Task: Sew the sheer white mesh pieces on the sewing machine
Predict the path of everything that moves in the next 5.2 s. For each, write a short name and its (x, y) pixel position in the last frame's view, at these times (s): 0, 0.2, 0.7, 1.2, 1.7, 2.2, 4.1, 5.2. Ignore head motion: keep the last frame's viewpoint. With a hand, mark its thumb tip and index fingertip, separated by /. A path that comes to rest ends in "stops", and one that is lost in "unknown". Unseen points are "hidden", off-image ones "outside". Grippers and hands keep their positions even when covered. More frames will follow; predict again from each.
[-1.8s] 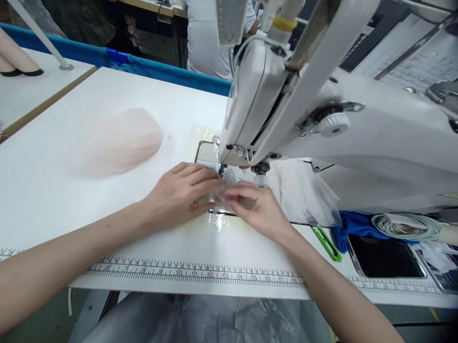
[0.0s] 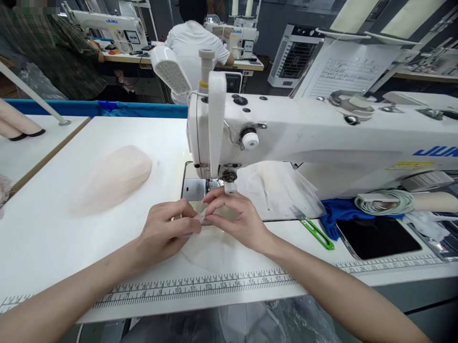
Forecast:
sheer white mesh piece: (204, 225) (205, 223) (200, 222) (194, 214) (158, 264) (117, 169) (121, 174) (121, 174)
sheer white mesh piece: (283, 191) (283, 191) (283, 191) (283, 191) (283, 191) (283, 191) (283, 190) (292, 188)
left hand: (189, 217)/(198, 234) (187, 215)/(195, 230) (191, 210)/(195, 217) (149, 218)/(148, 222) (100, 287)/(141, 235) (67, 142)/(85, 148) (166, 237)/(182, 218) (299, 164)/(293, 165)
right hand: (205, 217)/(206, 218) (210, 210)/(214, 212) (212, 218)/(211, 194) (198, 221)/(192, 222) (94, 281)/(72, 297) (91, 176)/(94, 150) (294, 212)/(283, 208) (298, 205)/(283, 205)

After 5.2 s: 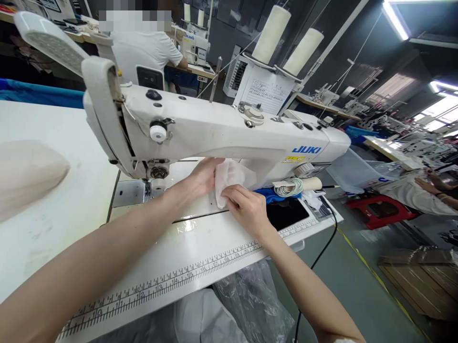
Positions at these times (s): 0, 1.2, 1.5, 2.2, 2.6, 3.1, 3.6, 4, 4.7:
sheer white mesh piece: (229, 181) (148, 271) (123, 267) (124, 252) (129, 253) (109, 257) (140, 225) (137, 229) (136, 231)
left hand: (231, 160)/(228, 162) (146, 249)/(138, 275) (120, 241)/(128, 257) (119, 246)/(132, 258) (85, 249)/(122, 255) (68, 254)/(81, 281) (129, 214)/(127, 216) (126, 214)/(137, 214) (126, 212)/(135, 212)
right hand: (231, 194)/(221, 196) (142, 222)/(157, 250) (129, 238)/(137, 245) (127, 253)/(120, 227) (162, 219)/(160, 209) (115, 231)/(125, 231) (136, 217)/(145, 216) (141, 214)/(137, 214) (141, 216)/(134, 212)

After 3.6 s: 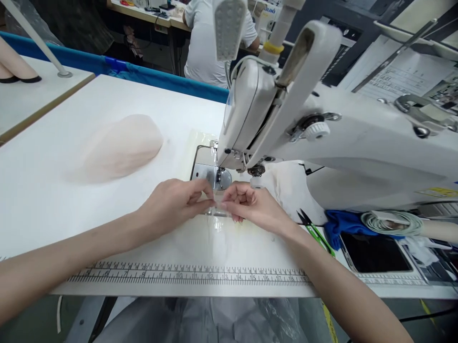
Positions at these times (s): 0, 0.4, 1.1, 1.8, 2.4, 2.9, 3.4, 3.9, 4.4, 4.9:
sheer white mesh piece: (219, 214) (218, 219) (219, 220) (219, 221) (217, 221) (218, 223) (216, 226) (216, 240) (214, 213) (217, 209)
left hand: (212, 201)/(207, 200) (210, 200)/(214, 201) (212, 199)/(215, 200) (211, 200)/(216, 201) (211, 199)/(214, 197) (212, 204)/(212, 204) (214, 206)/(217, 195) (211, 214)/(209, 224) (201, 202)/(209, 203) (209, 206)/(218, 199)
right hand: (218, 206)/(224, 207) (223, 204)/(219, 203) (223, 207)/(218, 201) (224, 205)/(219, 200) (224, 206)/(218, 201) (225, 207)/(217, 205) (225, 210)/(220, 209) (220, 219)/(221, 228) (215, 193)/(216, 199) (236, 191)/(222, 183)

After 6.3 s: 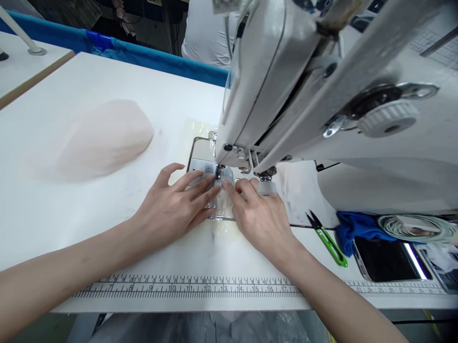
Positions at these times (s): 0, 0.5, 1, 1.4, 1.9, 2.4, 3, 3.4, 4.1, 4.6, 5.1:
sheer white mesh piece: (220, 202) (219, 200) (216, 205) (216, 203) (218, 203) (223, 188) (216, 199) (219, 189) (216, 204) (216, 199) (217, 191)
left hand: (214, 203)/(223, 186) (211, 199)/(220, 184) (192, 235)/(203, 225) (190, 191)/(196, 206) (196, 195)/(204, 207) (209, 188)/(211, 193) (199, 206)/(217, 198) (204, 190)/(215, 190) (206, 216)/(212, 210) (199, 221)/(220, 209) (203, 207)/(222, 195)
right hand: (242, 197)/(226, 181) (242, 196)/(226, 177) (233, 222)/(227, 220) (231, 216)/(221, 202) (228, 212)/(228, 220) (246, 190)/(236, 195) (234, 207)/(226, 211) (243, 194)/(235, 196) (236, 208)/(228, 214) (232, 214)/(222, 213) (238, 203)/(223, 205)

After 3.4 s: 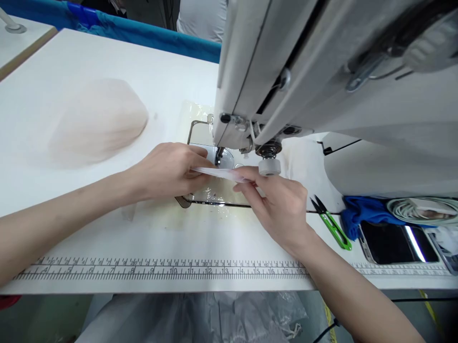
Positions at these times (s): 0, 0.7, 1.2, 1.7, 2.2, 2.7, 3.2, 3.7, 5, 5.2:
sheer white mesh piece: (219, 173) (217, 189) (216, 184) (217, 176) (217, 167) (217, 168) (220, 162) (217, 170) (215, 166) (216, 165)
left hand: (204, 175)/(215, 175) (206, 201)/(213, 195) (199, 206)/(221, 194) (203, 192)/(223, 180) (202, 179)/(220, 175) (203, 180)/(219, 171) (218, 156)/(217, 171) (208, 183)/(221, 178) (203, 180)/(216, 175) (201, 178)/(216, 173)
right hand: (245, 177)/(236, 179) (237, 193)/(230, 199) (233, 199)/(223, 198) (240, 188)/(224, 190) (231, 178)/(222, 178) (232, 178)/(225, 180) (232, 164)/(230, 170) (231, 182)/(224, 187) (227, 183)/(221, 180) (228, 182)/(221, 177)

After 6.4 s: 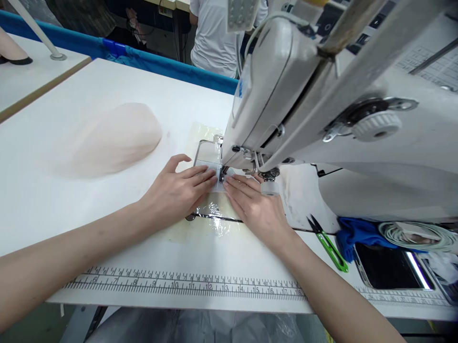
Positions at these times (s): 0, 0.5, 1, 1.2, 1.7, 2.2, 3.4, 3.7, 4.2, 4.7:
sheer white mesh piece: (219, 177) (219, 187) (218, 191) (219, 189) (223, 190) (225, 190) (221, 191) stops
left hand: (207, 185)/(221, 183) (207, 188)/(211, 185) (204, 189)/(221, 185) (208, 195)/(224, 189) (213, 203)/(224, 189) (214, 203)/(226, 189) (208, 207)/(223, 198) (207, 209)/(222, 199) (209, 202)/(222, 193) (206, 201)/(221, 194)
right hand: (231, 192)/(225, 187) (244, 197)/(224, 195) (234, 205)/(218, 204) (240, 202)/(224, 200) (240, 196)/(230, 186) (242, 196)/(229, 188) (235, 207)/(225, 207) (231, 212)/(224, 211) (232, 205)/(225, 206) (233, 205)/(226, 204)

